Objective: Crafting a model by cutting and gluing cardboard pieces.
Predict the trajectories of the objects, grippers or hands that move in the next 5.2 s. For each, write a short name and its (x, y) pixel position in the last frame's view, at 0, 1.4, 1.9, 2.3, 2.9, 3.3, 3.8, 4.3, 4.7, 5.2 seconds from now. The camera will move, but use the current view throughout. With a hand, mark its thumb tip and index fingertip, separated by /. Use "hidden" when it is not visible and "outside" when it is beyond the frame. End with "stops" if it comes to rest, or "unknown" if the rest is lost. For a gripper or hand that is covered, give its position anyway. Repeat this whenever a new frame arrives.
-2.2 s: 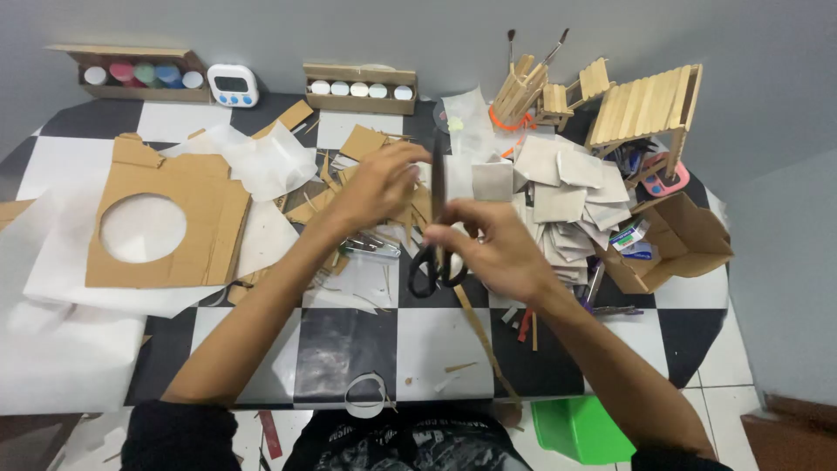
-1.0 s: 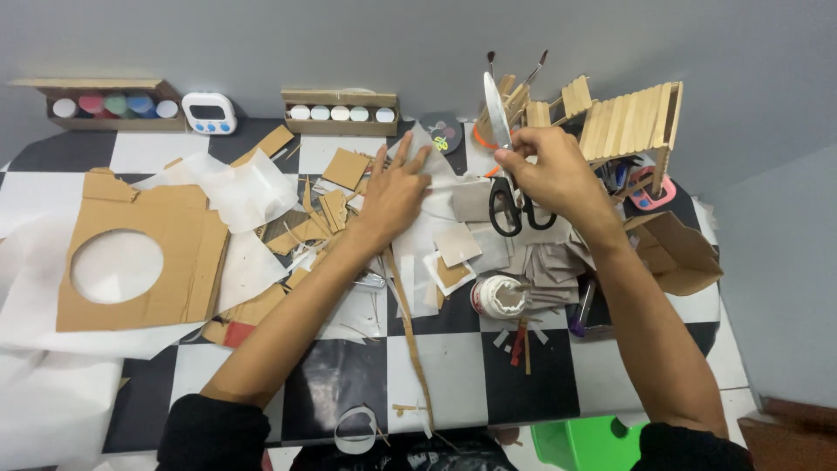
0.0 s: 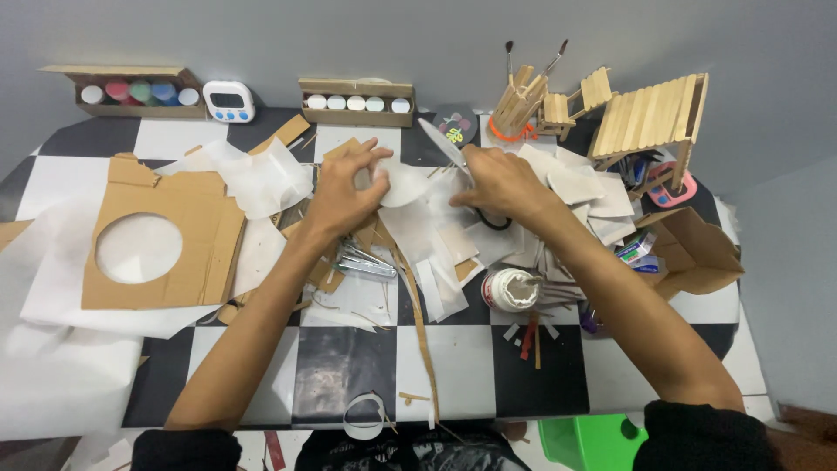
black-handled scissors: (468, 175) (537, 186) (491, 199) (475, 210) (471, 212) (441, 222) (456, 209) (468, 200) (466, 179) (464, 189)
long translucent white paper sheet: (412, 183) (381, 223) (381, 223) (390, 205) (382, 220) (376, 210) (394, 225) (395, 227) (393, 229) (391, 220)
long thin cardboard strip: (421, 334) (421, 334) (408, 327) (352, 370) (352, 360) stops
left hand: (386, 174)/(378, 184) (545, 386)/(562, 340) (461, 374)/(477, 339) (436, 357)/(431, 332) (402, 257)/(400, 211) (366, 245)/(387, 196) (436, 286)/(430, 269) (445, 307)/(431, 295) (459, 307)/(439, 301) (435, 228)/(429, 177)
right hand: (455, 206)/(470, 169) (505, 187)/(520, 192) (471, 204)/(478, 203) (462, 205)/(469, 198) (451, 217)/(463, 207) (442, 268)/(437, 227) (457, 225)/(456, 196) (444, 198)/(463, 188) (449, 174)/(462, 165) (454, 193)/(467, 174)

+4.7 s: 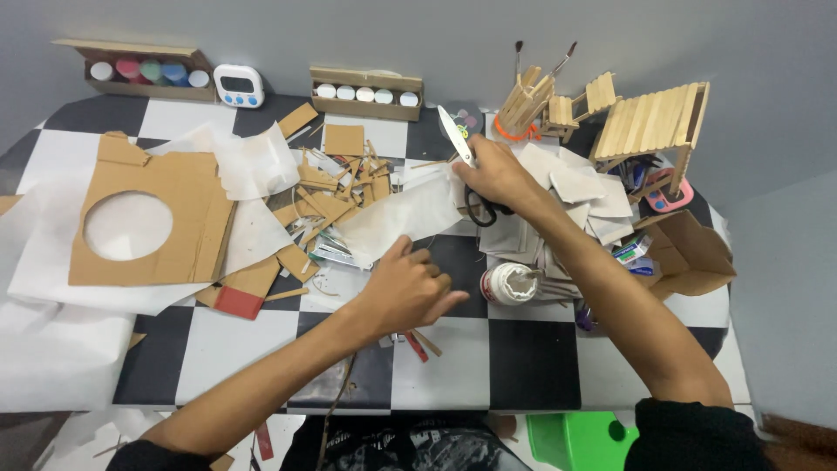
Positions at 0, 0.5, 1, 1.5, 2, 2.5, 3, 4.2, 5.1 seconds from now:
black-handled scissors: (473, 170) (471, 179) (443, 193) (420, 227) stops
small brown cardboard square: (344, 140) (344, 140) (344, 140) (344, 140) (344, 140) (344, 140) (341, 115) (360, 146) (372, 150)
squarish translucent white paper piece: (259, 164) (259, 164) (259, 164) (259, 164) (259, 164) (259, 164) (259, 164) (287, 125) (364, 139)
long translucent white paper sheet: (399, 216) (399, 204) (318, 184) (250, 257) (208, 280) (284, 260) (286, 271) stops
left hand: (462, 293)/(441, 288) (440, 218)/(437, 167) (353, 151)/(342, 124) (296, 229)/(290, 220) (324, 275)/(319, 265) (314, 202)/(312, 186) (315, 211)/(299, 189) (276, 144)/(264, 149) (323, 144)/(328, 149)
right hand: (456, 166)/(469, 158) (460, 184)/(473, 167) (443, 184)/(448, 179) (414, 182)/(415, 187) (381, 203)/(381, 200) (355, 131)/(361, 131) (345, 109)/(349, 111) (362, 140)/(359, 134) (374, 144)/(380, 144)

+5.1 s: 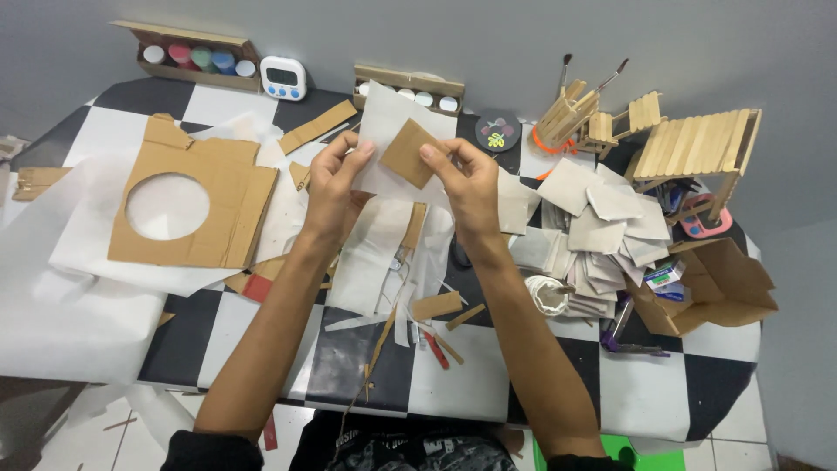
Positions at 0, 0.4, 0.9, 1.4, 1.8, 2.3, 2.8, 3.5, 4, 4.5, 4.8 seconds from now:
black-handled scissors: (462, 242) (467, 228) (473, 213) (473, 219) (489, 203) (472, 267) (493, 233) (471, 178) (478, 211) (423, 277) (434, 252)
small brown cardboard square: (412, 153) (419, 166) (407, 180) (410, 184) (401, 179) (388, 166) (386, 171) (419, 214) (393, 181) (375, 146) (392, 163)
squarish translucent white paper piece: (405, 141) (414, 162) (403, 177) (406, 181) (398, 177) (386, 164) (384, 168) (416, 217) (395, 185) (382, 147) (392, 164)
left hand: (373, 144)/(376, 149) (398, 153)/(393, 157) (407, 168)/(393, 159) (410, 171)/(399, 163) (404, 169)/(391, 163) (388, 156)/(371, 151) (384, 163)/(365, 158) (405, 215)/(394, 184) (391, 185)/(384, 173) (372, 150)/(364, 134) (389, 169)/(380, 152)
right hand: (421, 147)/(425, 148) (421, 165)/(451, 130) (469, 209)/(469, 203) (469, 250)/(480, 237) (484, 252)/(502, 216) (412, 322)/(439, 264) (450, 261)/(471, 234) (432, 215)/(457, 179) (430, 241)/(470, 195) (403, 316)/(407, 286) (418, 285)/(415, 266)

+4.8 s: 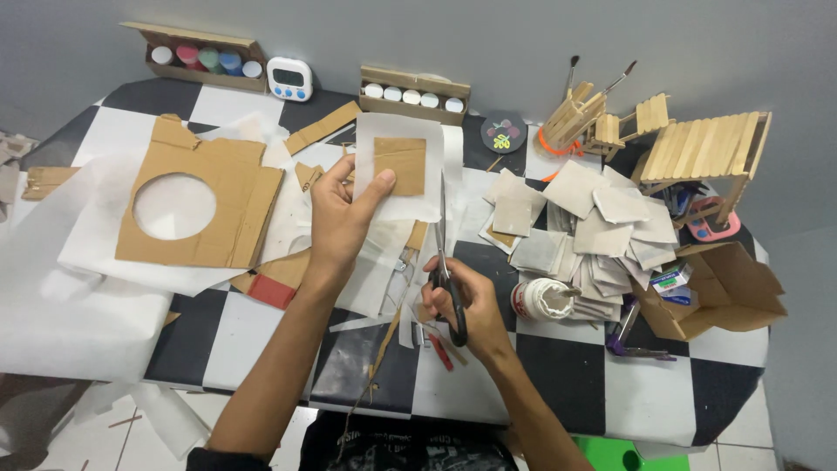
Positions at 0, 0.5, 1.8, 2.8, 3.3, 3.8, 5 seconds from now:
black-handled scissors: (442, 255) (449, 249) (461, 233) (470, 228) (469, 232) (471, 230) (509, 180)
small brown cardboard square: (400, 166) (405, 168) (420, 178) (432, 186) (430, 188) (433, 197) (442, 205)
squarish translucent white paper piece: (400, 166) (407, 168) (421, 179) (432, 187) (429, 188) (431, 197) (441, 206)
left hand: (397, 172)/(388, 155) (405, 174)/(401, 167) (418, 182)/(415, 169) (430, 191)/(427, 177) (430, 192)/(426, 180) (432, 201)/(426, 186) (445, 215)/(439, 191)
right hand: (425, 288)/(422, 269) (431, 280)/(432, 270) (438, 254)/(442, 250) (446, 244)/(446, 240) (445, 249)/(446, 241) (453, 243)/(451, 244) (458, 212)/(485, 190)

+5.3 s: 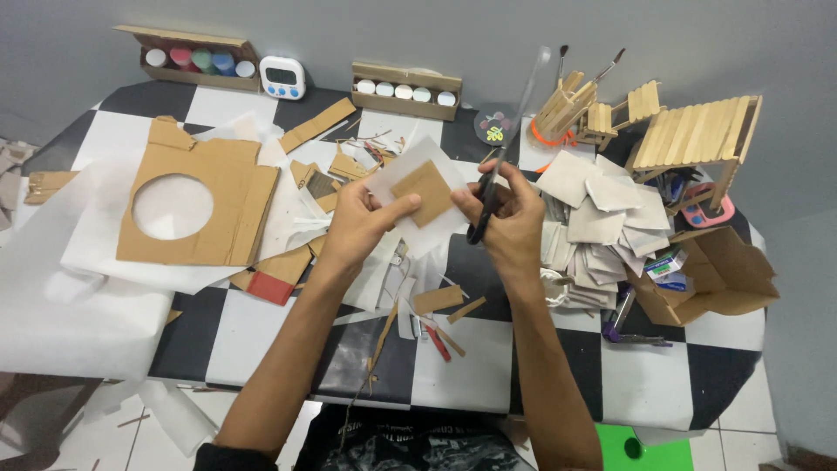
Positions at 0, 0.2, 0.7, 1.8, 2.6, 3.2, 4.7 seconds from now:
black-handled scissors: (501, 157) (486, 198) (465, 211) (444, 229) (452, 221) (457, 214) (480, 156)
small brown cardboard square: (422, 194) (395, 156) (386, 145) (403, 154) (415, 162) (421, 166) (424, 188)
squarish translucent white paper piece: (421, 196) (397, 157) (389, 147) (403, 156) (412, 162) (417, 166) (422, 188)
left hand: (436, 195)/(424, 182) (397, 165)/(384, 164) (391, 154)/(378, 156) (410, 161)/(397, 163) (422, 169)/(408, 167) (433, 170)/(418, 167) (424, 190)/(419, 182)
right hand: (454, 192)/(480, 167) (444, 226)/(458, 202) (430, 246)/(444, 221) (420, 257)/(427, 244) (429, 240)/(431, 238) (433, 228)/(434, 231) (440, 193)/(461, 163)

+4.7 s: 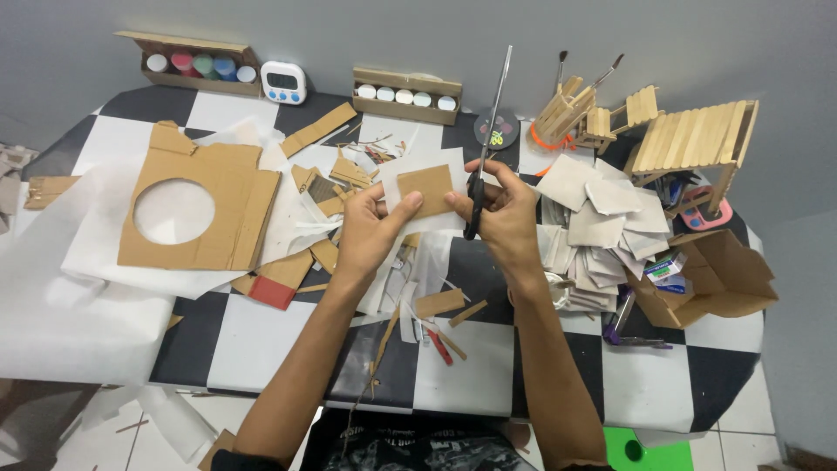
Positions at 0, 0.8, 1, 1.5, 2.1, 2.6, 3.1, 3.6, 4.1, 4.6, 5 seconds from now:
black-handled scissors: (483, 160) (431, 220) (429, 222) (432, 221) (440, 218) (445, 217) (516, 183) (509, 181) (466, 214) (425, 267) (429, 260)
small brown cardboard square: (426, 191) (385, 162) (392, 163) (396, 168) (405, 173) (406, 176) (429, 206) (433, 210) (383, 188) (380, 164) (368, 156)
squarish translucent white paper piece: (425, 191) (388, 161) (393, 163) (397, 167) (405, 171) (406, 175) (427, 206) (432, 210) (382, 188) (380, 162) (368, 154)
left hand: (427, 193)/(422, 185) (382, 163)/(376, 160) (390, 165)/(379, 161) (398, 167)/(390, 162) (407, 173)/(397, 170) (408, 172)/(398, 170) (433, 205)/(423, 195) (440, 212)/(432, 202) (383, 186)/(377, 184) (384, 162)/(380, 146) (367, 153)/(365, 147)
right hand: (443, 197)/(463, 167) (403, 253)/(410, 229) (406, 254)/(410, 232) (407, 249)/(411, 233) (417, 241)/(420, 230) (418, 233)/(422, 231) (461, 206)/(492, 186) (455, 205)/(483, 185) (432, 245)/(456, 214) (435, 291)/(430, 273) (445, 280)/(442, 272)

